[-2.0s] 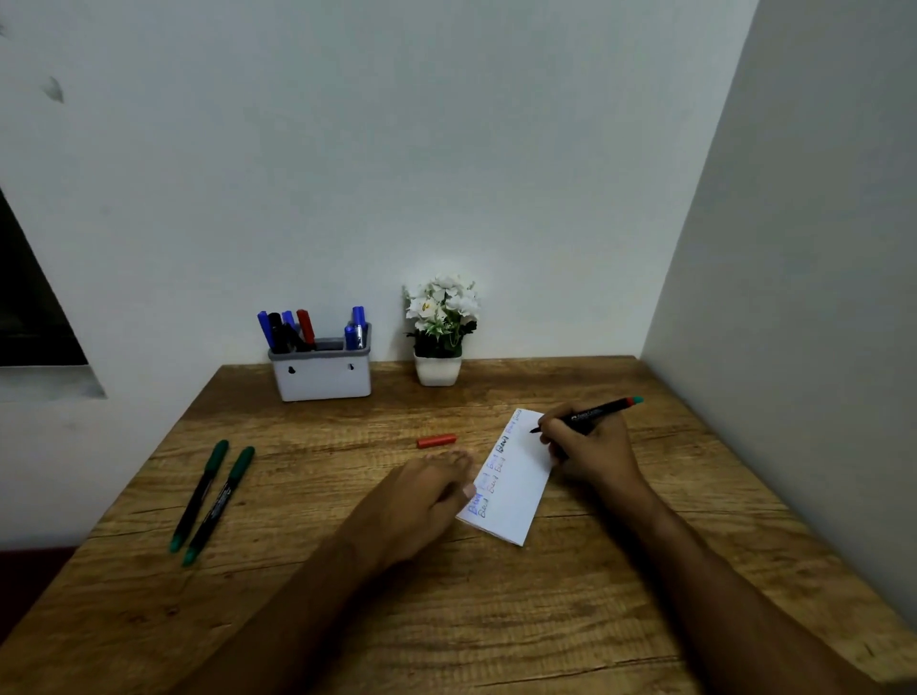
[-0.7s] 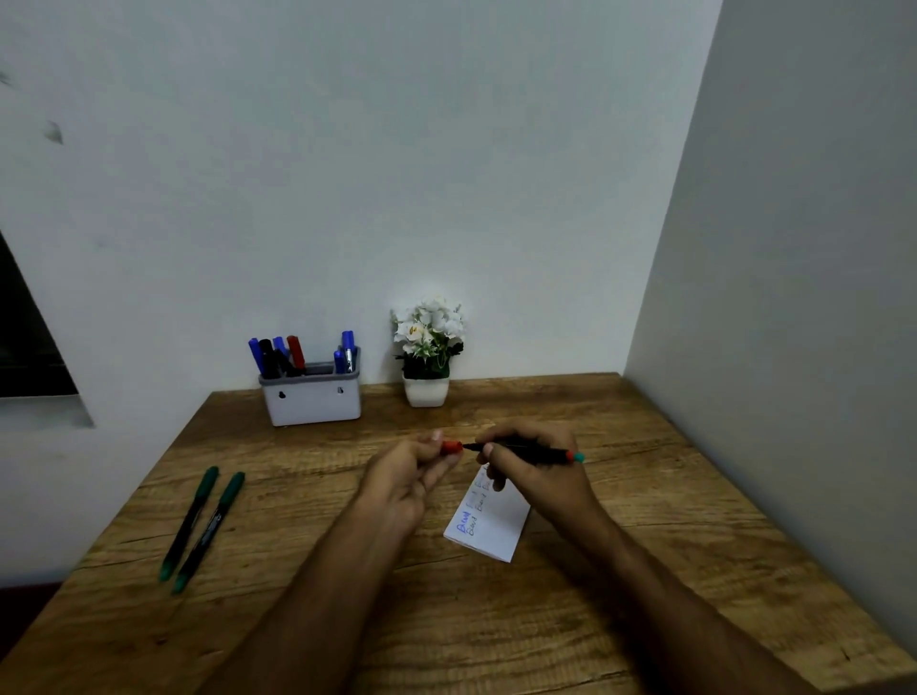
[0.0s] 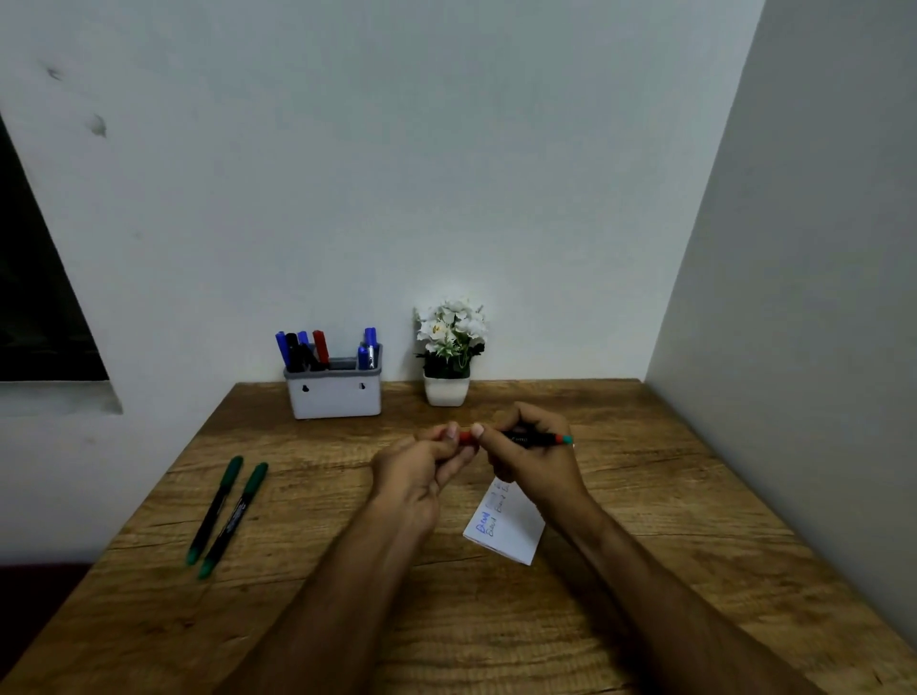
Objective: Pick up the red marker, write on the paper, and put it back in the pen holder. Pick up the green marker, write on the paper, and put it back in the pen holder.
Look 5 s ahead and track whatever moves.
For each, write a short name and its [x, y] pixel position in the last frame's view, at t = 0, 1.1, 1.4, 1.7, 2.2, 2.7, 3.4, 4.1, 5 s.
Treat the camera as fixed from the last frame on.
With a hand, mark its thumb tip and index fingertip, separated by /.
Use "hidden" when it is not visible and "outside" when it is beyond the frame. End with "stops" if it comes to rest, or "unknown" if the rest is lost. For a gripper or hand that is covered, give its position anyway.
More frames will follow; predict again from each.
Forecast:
red marker with black barrel: [519, 438] [345, 341] [344, 350] [352, 359] stops
red marker cap: [464, 437] [343, 314] [341, 337] [353, 351] stops
green marker with black barrel: [234, 520] hidden hidden hidden hidden hidden [364, 480] [473, 469] [552, 443]
green marker cap: [255, 480] hidden hidden hidden hidden hidden [358, 431] [412, 420] [442, 458]
left hand: [460, 441]/[454, 429] [345, 318]/[340, 304] [346, 336]/[336, 315] [338, 336]/[334, 320] [290, 417]/[285, 408] [246, 482]/[252, 481] [354, 441]/[353, 427] [403, 407]/[407, 403] [488, 485]/[504, 456]
right hand: [477, 428]/[494, 445] [346, 336]/[340, 338] [350, 342]/[346, 335] [358, 345]/[353, 329] [364, 415]/[357, 400] [366, 453]/[359, 437] [377, 444]/[377, 445] [463, 449]/[453, 472] [553, 436]/[532, 416]

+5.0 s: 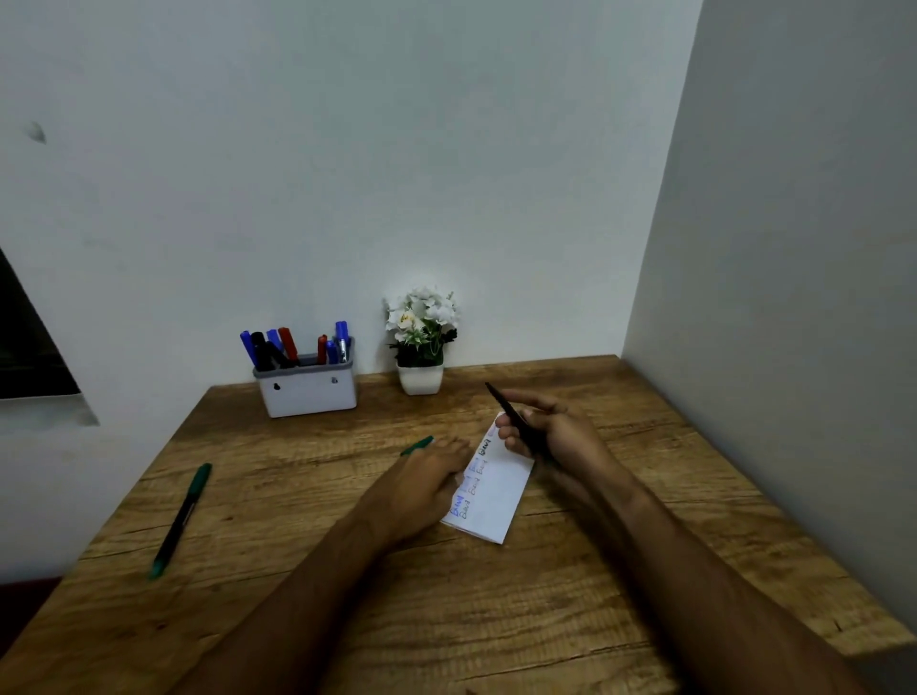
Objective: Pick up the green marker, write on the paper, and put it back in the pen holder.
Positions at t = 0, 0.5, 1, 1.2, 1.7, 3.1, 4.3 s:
green marker with black barrel: [519, 423] [540, 405] [526, 426] [525, 422] [528, 423] [529, 418] [537, 399]
left hand: [462, 469]/[477, 439] [461, 474]/[474, 442] [461, 473]/[476, 440] [461, 471]/[476, 439] [462, 471]/[477, 439] [460, 472]/[475, 440] [431, 437]/[444, 417]
right hand: [523, 416]/[501, 398] [514, 410]/[506, 407] [501, 442]/[491, 437] [496, 446]/[494, 446] [497, 445]/[495, 448] [502, 436]/[500, 443] [506, 410]/[502, 412]

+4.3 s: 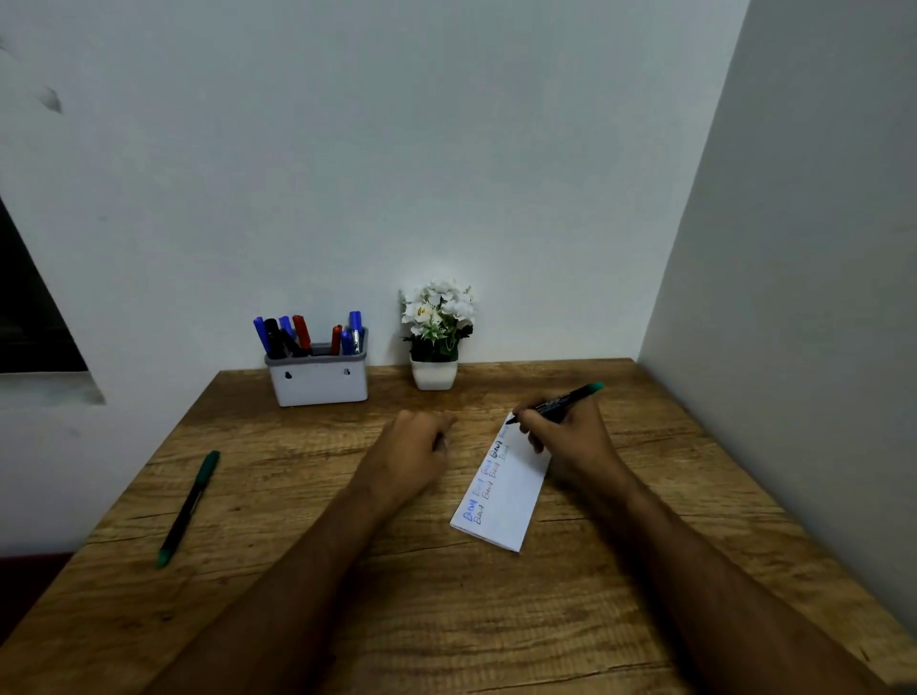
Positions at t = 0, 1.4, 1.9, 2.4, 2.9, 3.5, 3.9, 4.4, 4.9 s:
green marker with black barrel: [556, 403] [480, 447] [460, 437] [370, 429] [373, 314] [363, 322] [348, 348] stops
green marker cap: hidden [425, 445] [414, 436] [354, 391] [381, 290] [366, 313] [349, 341] stops
left hand: [444, 436]/[458, 416] [423, 441]/[420, 438] [417, 433]/[408, 426] [363, 388]/[347, 367] [335, 368]/[329, 354] [334, 389]/[335, 374] [334, 393]/[336, 379] [294, 416]/[292, 402] [222, 472]/[221, 466]
right hand: [523, 413]/[519, 414] [442, 442]/[438, 435] [413, 432]/[438, 444] [373, 425]/[366, 394] [372, 307]/[381, 300] [356, 314]/[362, 321] [364, 319]/[363, 322] [377, 366]/[374, 366] [357, 430]/[352, 427]

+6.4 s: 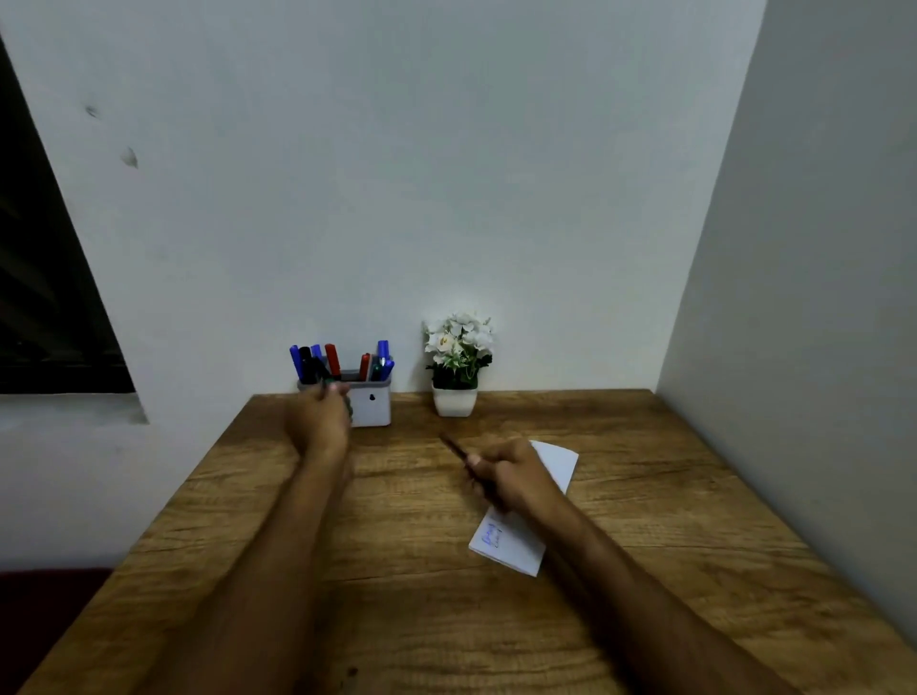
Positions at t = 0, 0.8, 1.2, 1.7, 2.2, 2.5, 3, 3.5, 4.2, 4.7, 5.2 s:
green marker with black barrel: [474, 466] [562, 408] [563, 460] [560, 467] [561, 471] [562, 469] [566, 468] [571, 466] [570, 466] [564, 469] [558, 453]
green marker cap: [344, 401] [415, 471] [415, 471] [415, 471] [415, 471] [415, 471] [415, 471] [415, 471] [415, 471] [415, 471] [422, 468]
white slip of paper: hidden [526, 511] [508, 526] [490, 527] [490, 527] [490, 527] [490, 527] [490, 527] [490, 527] [480, 528] [477, 528]
left hand: [341, 386]/[351, 387] [506, 497]/[501, 472] [455, 524]/[491, 490] [424, 531]/[477, 486] [427, 527]/[479, 482] [426, 528]/[480, 484] [425, 528]/[479, 483] [425, 528]/[479, 484] [425, 528]/[481, 484] [413, 516]/[467, 485] [409, 468]/[422, 450]
right hand: [473, 456]/[464, 481] [552, 430]/[546, 416] [537, 463]/[537, 464] [535, 482]/[532, 484] [533, 484]/[530, 490] [534, 483]/[532, 491] [538, 479]/[536, 490] [545, 477]/[541, 488] [544, 477]/[543, 490] [538, 481]/[535, 496] [529, 462]/[523, 475]

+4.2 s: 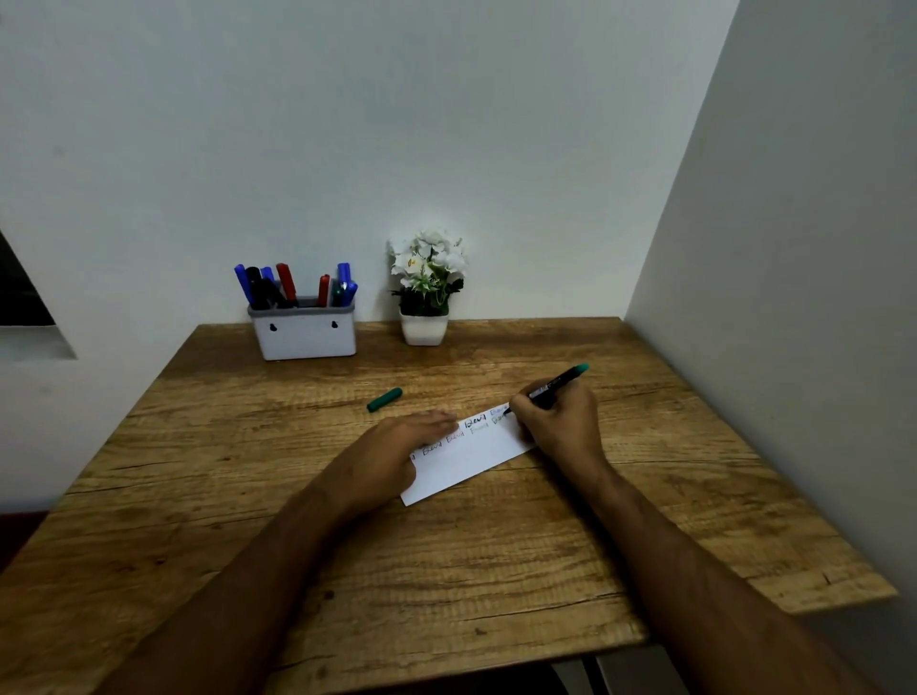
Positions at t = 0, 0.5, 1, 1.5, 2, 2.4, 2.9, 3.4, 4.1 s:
green marker with black barrel: [546, 390] [540, 393] [535, 376] [511, 383] [486, 392] [472, 390] [378, 362] [313, 268] [312, 289]
green marker cap: [384, 400] [384, 400] [392, 396] [385, 371] [419, 384] [426, 384] [338, 339] [318, 236] [311, 272]
left hand: [398, 456]/[454, 410] [385, 444]/[440, 412] [378, 397]/[392, 378] [392, 385]/[394, 364] [409, 387]/[418, 374] [421, 386]/[428, 373] [336, 332]/[327, 307] [279, 291]/[273, 275] [309, 368]/[307, 349]
right hand: [518, 401]/[517, 414] [513, 405]/[510, 420] [505, 387]/[499, 399] [479, 388]/[470, 378] [456, 384]/[451, 380] [435, 383]/[447, 387] [383, 368]/[382, 338] [318, 265]/[317, 212] [316, 279]/[308, 247]

